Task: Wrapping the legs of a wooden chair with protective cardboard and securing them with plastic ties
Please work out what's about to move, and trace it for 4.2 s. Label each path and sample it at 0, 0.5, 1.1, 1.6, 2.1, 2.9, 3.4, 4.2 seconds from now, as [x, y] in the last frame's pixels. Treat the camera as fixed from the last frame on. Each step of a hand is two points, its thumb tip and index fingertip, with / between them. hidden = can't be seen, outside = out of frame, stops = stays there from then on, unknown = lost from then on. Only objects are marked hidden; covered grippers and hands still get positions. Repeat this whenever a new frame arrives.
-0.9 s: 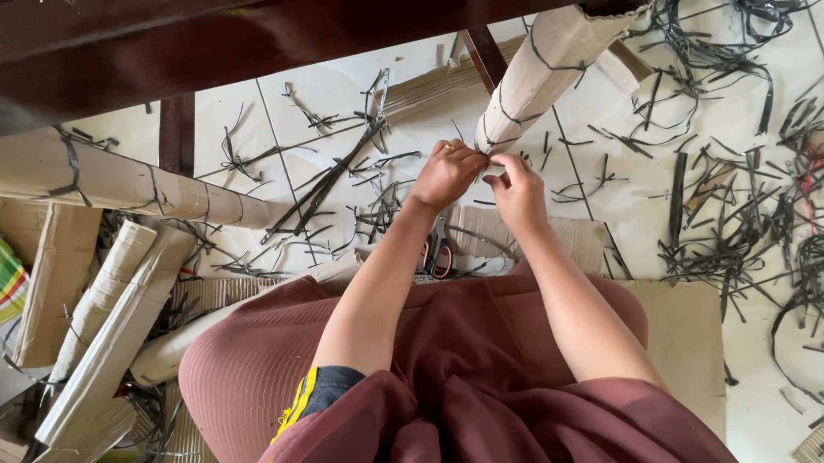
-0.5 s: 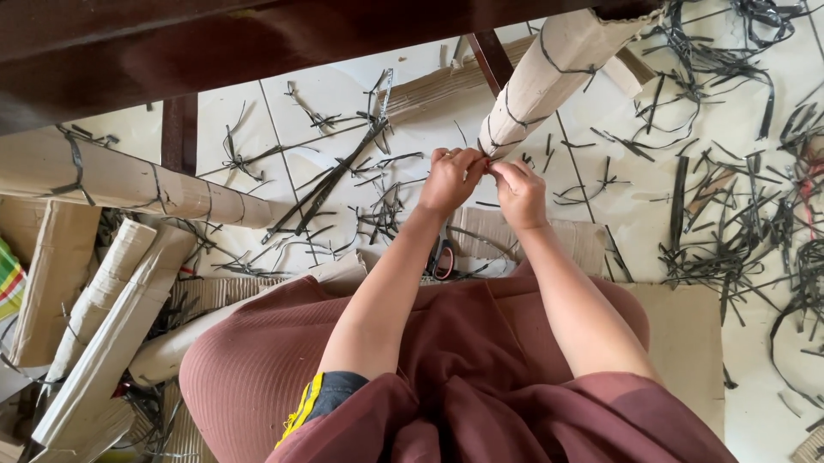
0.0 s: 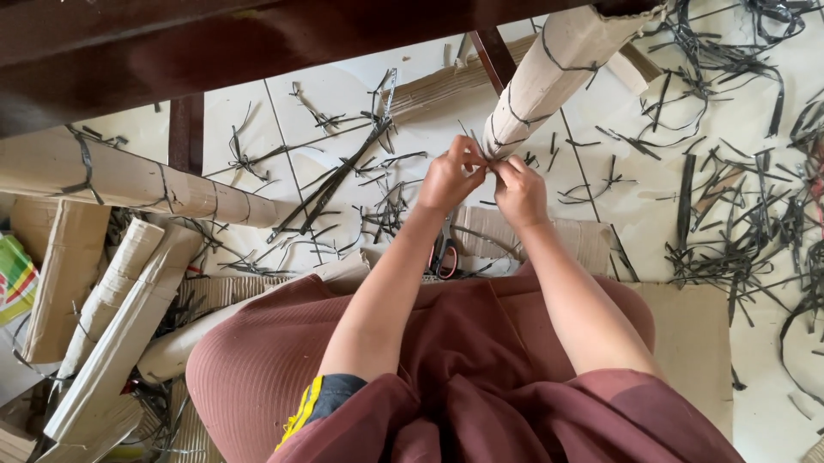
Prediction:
scissors with black and red handles: [444, 247] [444, 247] [444, 247] [444, 247] [444, 247] [552, 238] [558, 221] [509, 208]
black plastic tie strip: [491, 162] [486, 166] [488, 163] [473, 166] [432, 172] [485, 167] [477, 174] [464, 188]
left hand: [482, 171]/[475, 154] [484, 164]/[464, 164] [469, 160]/[454, 169] [394, 156]/[391, 165] [420, 169]/[409, 163] [495, 155]/[486, 163] [474, 173]/[478, 168] [459, 180]/[471, 180]
right hand: [495, 166]/[490, 171] [491, 164]/[489, 166] [512, 163]/[510, 162] [504, 178]/[499, 174] [445, 227]/[446, 237] [558, 245]/[576, 249] [557, 237]/[561, 233] [519, 222]/[532, 231]

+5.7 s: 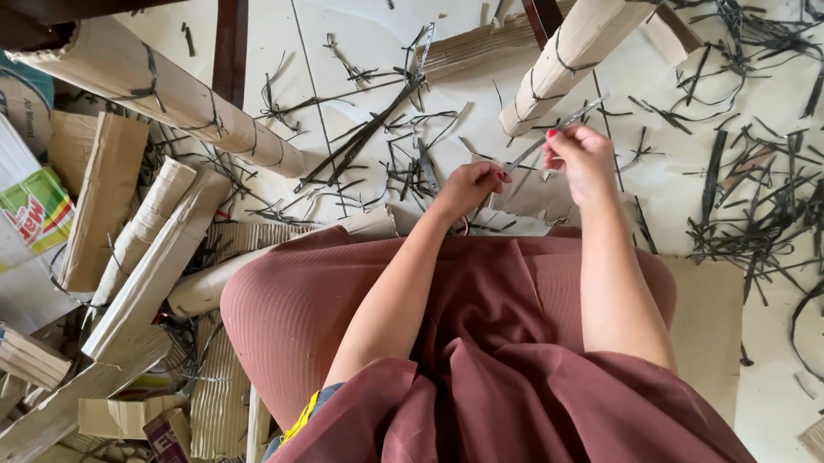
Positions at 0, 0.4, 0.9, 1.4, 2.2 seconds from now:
dark wooden chair with cardboard-wrapped legs: [232, 32] [232, 32] [232, 32] [232, 32] outside
black plastic tie strip: [530, 150] [574, 139] [498, 180] hidden hidden
left hand: [498, 176]/[505, 182] [487, 177]/[490, 180] [495, 181]/[496, 174] [329, 160]/[322, 142] [226, 152]/[184, 114]
right hand: [550, 132]/[552, 136] [631, 111]/[626, 123] [481, 187]/[495, 189] [532, 172]/[531, 170] [545, 92]/[570, 81]

